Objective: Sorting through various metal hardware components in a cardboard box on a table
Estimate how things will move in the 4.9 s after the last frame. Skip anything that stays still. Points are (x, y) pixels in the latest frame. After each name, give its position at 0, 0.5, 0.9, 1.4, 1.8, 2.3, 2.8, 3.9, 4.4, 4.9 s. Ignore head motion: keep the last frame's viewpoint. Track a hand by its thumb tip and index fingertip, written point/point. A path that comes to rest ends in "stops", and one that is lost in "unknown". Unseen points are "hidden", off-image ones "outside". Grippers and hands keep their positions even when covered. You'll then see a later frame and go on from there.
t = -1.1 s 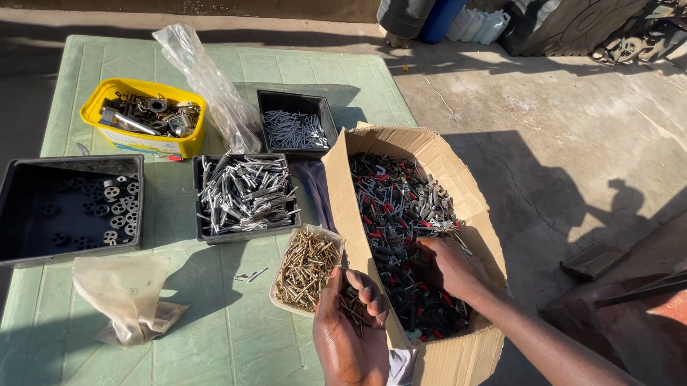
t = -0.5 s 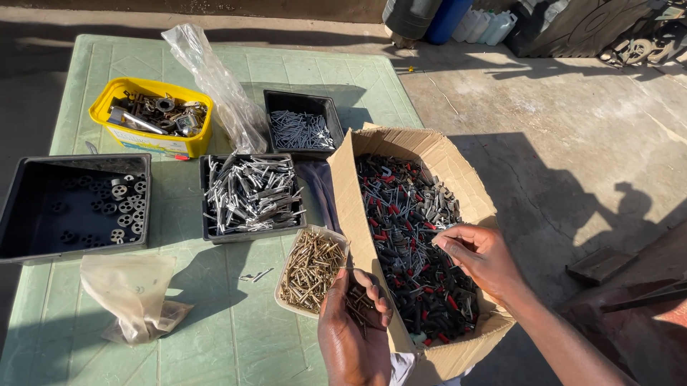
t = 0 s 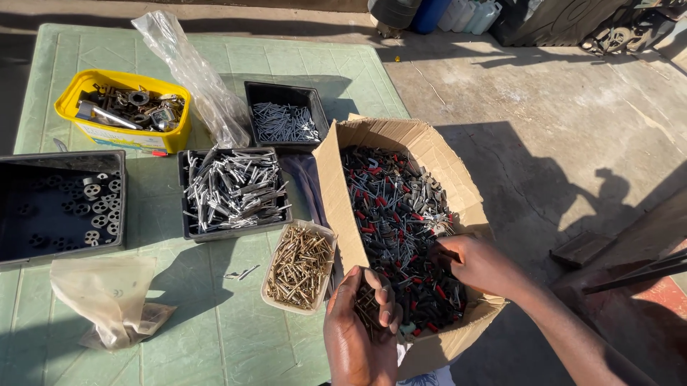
handful of brass screws: (368, 308) (355, 306) (352, 307) (348, 306) (350, 306) (391, 319) (354, 315) (348, 314) (361, 306) (348, 314)
left hand: (360, 269)/(375, 285) (346, 268)/(361, 288) (341, 268)/(357, 287) (339, 269)/(354, 285) (339, 268)/(357, 287) (373, 281)/(400, 296) (340, 278)/(359, 294) (335, 278)/(353, 295) (346, 277)/(372, 282) (336, 278)/(356, 289)
right hand: (448, 261)/(440, 250) (457, 278)/(461, 276) (459, 273)/(459, 271) (455, 277)/(462, 280) (445, 279)/(451, 282) (452, 258)/(436, 249) (457, 267)/(470, 267) (450, 265)/(448, 271) (440, 265)/(439, 268) (442, 276)/(460, 275)

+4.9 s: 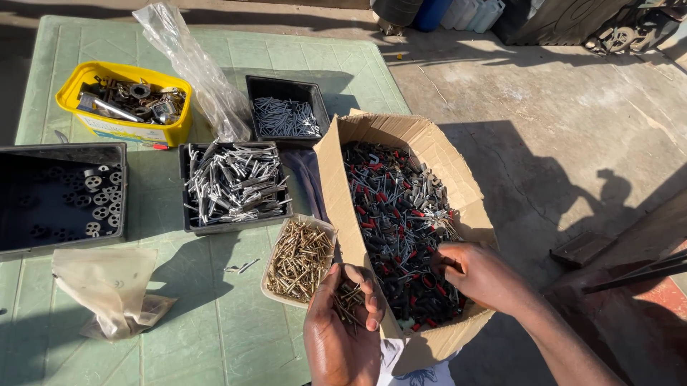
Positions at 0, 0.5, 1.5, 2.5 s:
handful of brass screws: (349, 301) (322, 290) (328, 264) (320, 266)
left hand: (338, 267)/(357, 277) (307, 261)/(327, 269) (313, 239)/(327, 252) (304, 241)/(320, 254)
right hand: (443, 268)/(461, 267) (415, 296)/(418, 303) (406, 280)/(420, 283) (426, 303)/(432, 309)

